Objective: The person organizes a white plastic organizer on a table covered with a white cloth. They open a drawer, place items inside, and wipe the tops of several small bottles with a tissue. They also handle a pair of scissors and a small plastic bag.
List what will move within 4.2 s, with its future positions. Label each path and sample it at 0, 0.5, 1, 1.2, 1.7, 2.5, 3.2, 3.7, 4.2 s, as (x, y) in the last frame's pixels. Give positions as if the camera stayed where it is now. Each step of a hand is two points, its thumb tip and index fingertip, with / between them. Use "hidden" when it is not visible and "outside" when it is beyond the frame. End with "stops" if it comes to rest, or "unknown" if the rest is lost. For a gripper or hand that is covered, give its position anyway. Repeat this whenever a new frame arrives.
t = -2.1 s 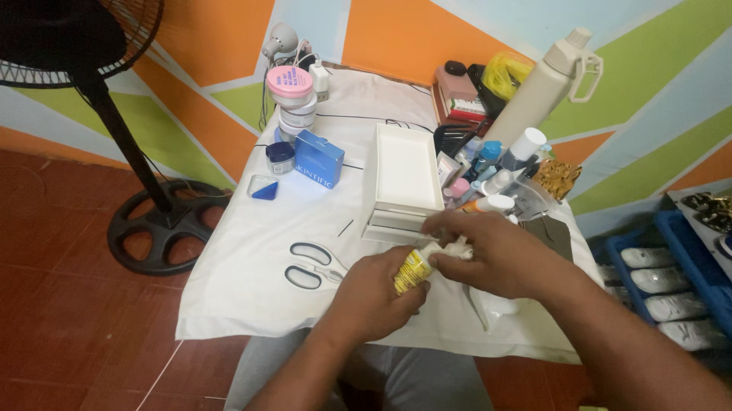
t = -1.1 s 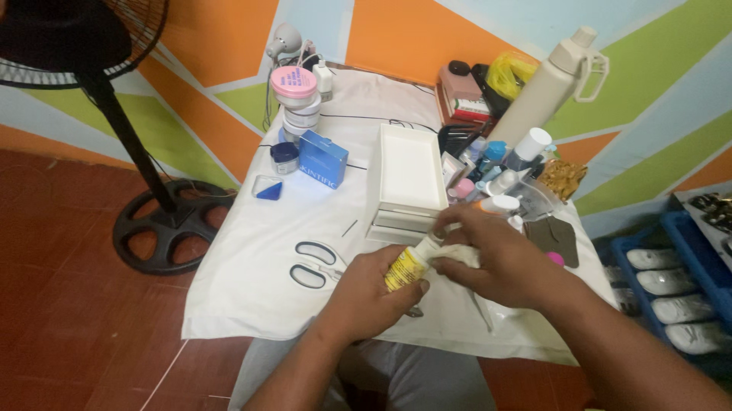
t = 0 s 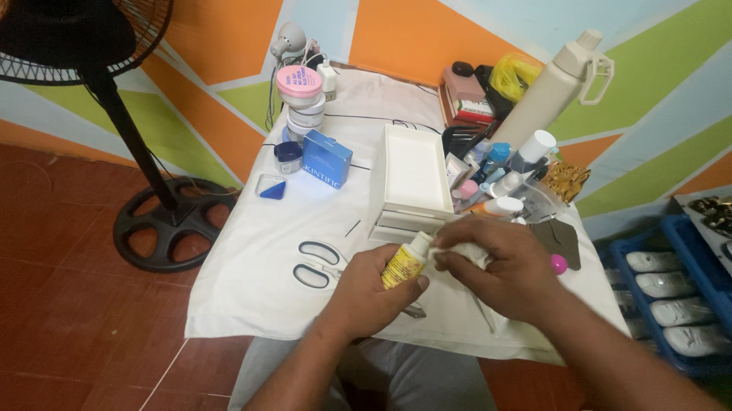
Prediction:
yellow-labelled bottle with white cap: (405, 263) (406, 261) (408, 262) (407, 262) (411, 277) (408, 270) (416, 279) (419, 287) (427, 294)
crumpled white tissue: (463, 255) (457, 263) (462, 271) (459, 259) (461, 267) (458, 257) (462, 267) (465, 274) (457, 265)
left hand: (423, 281)/(416, 269) (424, 279)/(418, 266) (426, 280)/(420, 269) (424, 280)/(424, 270) (426, 303)/(419, 288) (426, 291)/(418, 282) (429, 307)/(417, 293) (430, 314)/(420, 300) (431, 311)/(423, 282)
right hand: (440, 261)/(444, 244) (443, 265)/(441, 250) (440, 268)/(439, 253) (437, 266)/(444, 254) (443, 280)/(434, 249) (446, 272)/(442, 254) (443, 283)/(427, 261) (451, 292)/(432, 266) (446, 286)/(443, 277)

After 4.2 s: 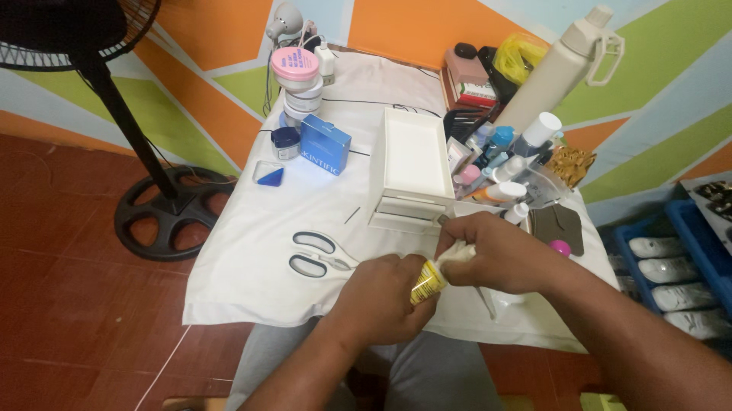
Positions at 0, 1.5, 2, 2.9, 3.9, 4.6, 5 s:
yellow-labelled bottle with white cap: (427, 282) (400, 234) (388, 244) (394, 253) (400, 272) (398, 256) (408, 257)
crumpled white tissue: (457, 252) (431, 246) (411, 252) (418, 274) (443, 255) (473, 291) (460, 299)
left hand: (430, 299)/(423, 270) (403, 239)/(415, 225) (376, 226)/(395, 220) (381, 223)/(407, 235) (403, 254)/(403, 267) (426, 268)/(411, 233) (433, 274)/(419, 229)
right hand: (446, 273)/(443, 265) (438, 255)/(445, 226) (404, 258)/(406, 243) (409, 283)/(415, 272) (424, 242)/(408, 253) (453, 282)/(445, 282) (444, 295)/(437, 287)

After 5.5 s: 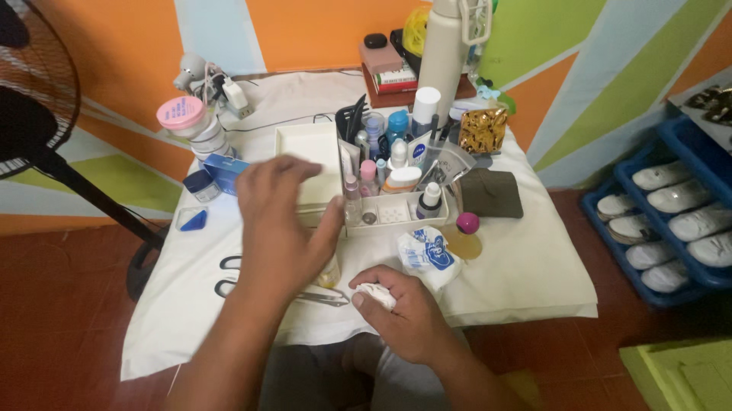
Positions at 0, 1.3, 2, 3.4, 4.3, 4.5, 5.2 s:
crumpled white tissue: (376, 295) (384, 289) (383, 301) (289, 267) (324, 295) (339, 284) (337, 263)
small clear bottle with metallic pink top: (352, 201) (354, 202) (266, 291) (288, 280) (305, 309) (307, 308) (299, 282)
left hand: (335, 206)/(316, 174) (353, 216)/(353, 191) (237, 271)/(270, 260) (283, 286)/(302, 290) (310, 313)/(323, 303) (314, 312)/(321, 300) (307, 291)/(304, 282)
right hand: (359, 299)/(354, 290) (366, 295)/(361, 287) (386, 283)/(365, 279) (301, 268)/(295, 249) (325, 307)/(309, 284) (330, 297)/(331, 275) (326, 268)/(317, 252)

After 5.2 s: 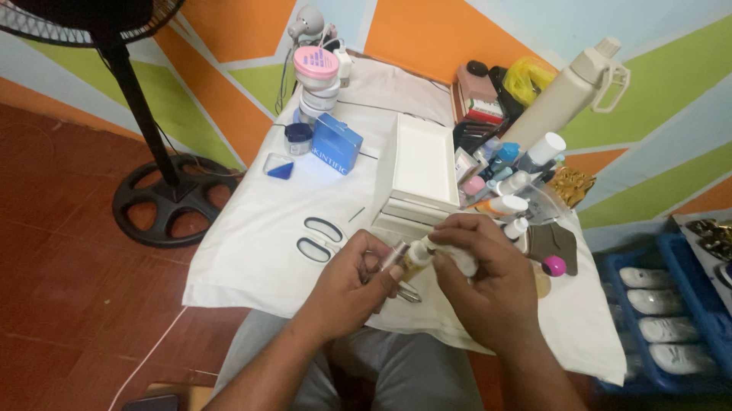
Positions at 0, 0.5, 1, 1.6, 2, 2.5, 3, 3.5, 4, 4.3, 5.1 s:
crumpled white tissue: (454, 256) (406, 248) (395, 251) (399, 256) (405, 262) (403, 262) (408, 265) (402, 261) (405, 265) (397, 256) (367, 261)
small clear bottle with metallic pink top: (389, 261) (381, 260) (378, 261) (384, 256) (378, 260) (383, 259) (380, 261) (382, 268) (382, 256) (384, 255) (346, 232)
left hand: (399, 272)/(389, 262) (399, 265)/(382, 248) (390, 268)/(381, 252) (386, 259)/(394, 254) (392, 265)/(378, 251) (381, 257)/(394, 261) (392, 267)/(381, 257) (375, 251)/(391, 272) (383, 260)/(383, 264) (382, 257)/(388, 268) (334, 223)/(366, 222)
right hand: (438, 257)/(436, 239) (409, 259)/(409, 241) (400, 265)/(395, 249) (402, 265)/(399, 250) (401, 266)/(398, 251) (402, 264)/(400, 252) (399, 264)/(400, 252) (403, 265)/(400, 252) (407, 267)/(403, 253) (407, 264)/(409, 249) (362, 300)/(352, 250)

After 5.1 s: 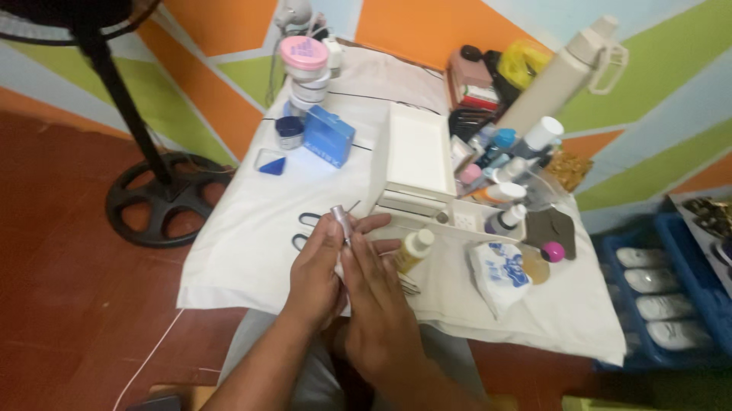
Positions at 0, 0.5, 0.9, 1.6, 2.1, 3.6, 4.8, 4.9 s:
crumpled white tissue: (365, 259) (348, 263) (391, 294) (449, 288) hidden (437, 288) (356, 237) (359, 235)
small clear bottle with metallic pink top: (343, 228) (326, 229) (336, 228) (384, 232) (383, 223) (383, 223) hidden hidden
dark spray bottle with purple label and white cap: (504, 221) (504, 221) (504, 221) (504, 221) hidden (320, 198) (342, 254) (344, 256)
left hand: (330, 221)/(363, 218) (308, 220)/(337, 220) (343, 221)/(339, 215) (404, 225)/(388, 190) (540, 228)/(544, 221) (298, 186)/(314, 173) (353, 262)/(358, 244) (357, 263)/(359, 240)
right hand: (361, 298)/(349, 248) (361, 284)/(356, 242) (405, 301)/(387, 279) (465, 291)/(447, 275) (453, 293)/(446, 286) (450, 293)/(436, 278) (372, 243)/(371, 230) (366, 253)/(368, 236)

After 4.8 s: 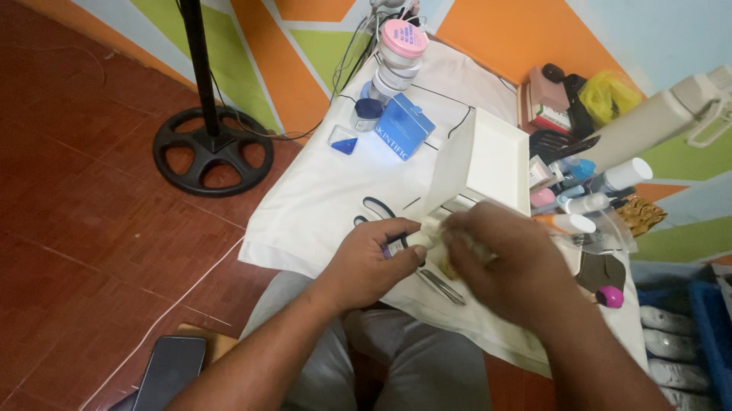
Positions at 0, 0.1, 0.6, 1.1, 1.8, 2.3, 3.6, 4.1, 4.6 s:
left hand: (421, 253)/(423, 236) (426, 255)/(427, 233) (427, 256)/(417, 232) (424, 256)/(413, 226) (429, 256)/(412, 225) (422, 263)/(429, 224) (421, 253)/(428, 230) (417, 252)/(416, 236) (414, 246)/(425, 235)
right hand: (451, 239)/(451, 225) (441, 247)/(444, 231) (432, 245)/(435, 235) (435, 245)/(430, 232) (431, 248)/(435, 228) (437, 247)/(440, 234) (448, 250)/(441, 234) stops

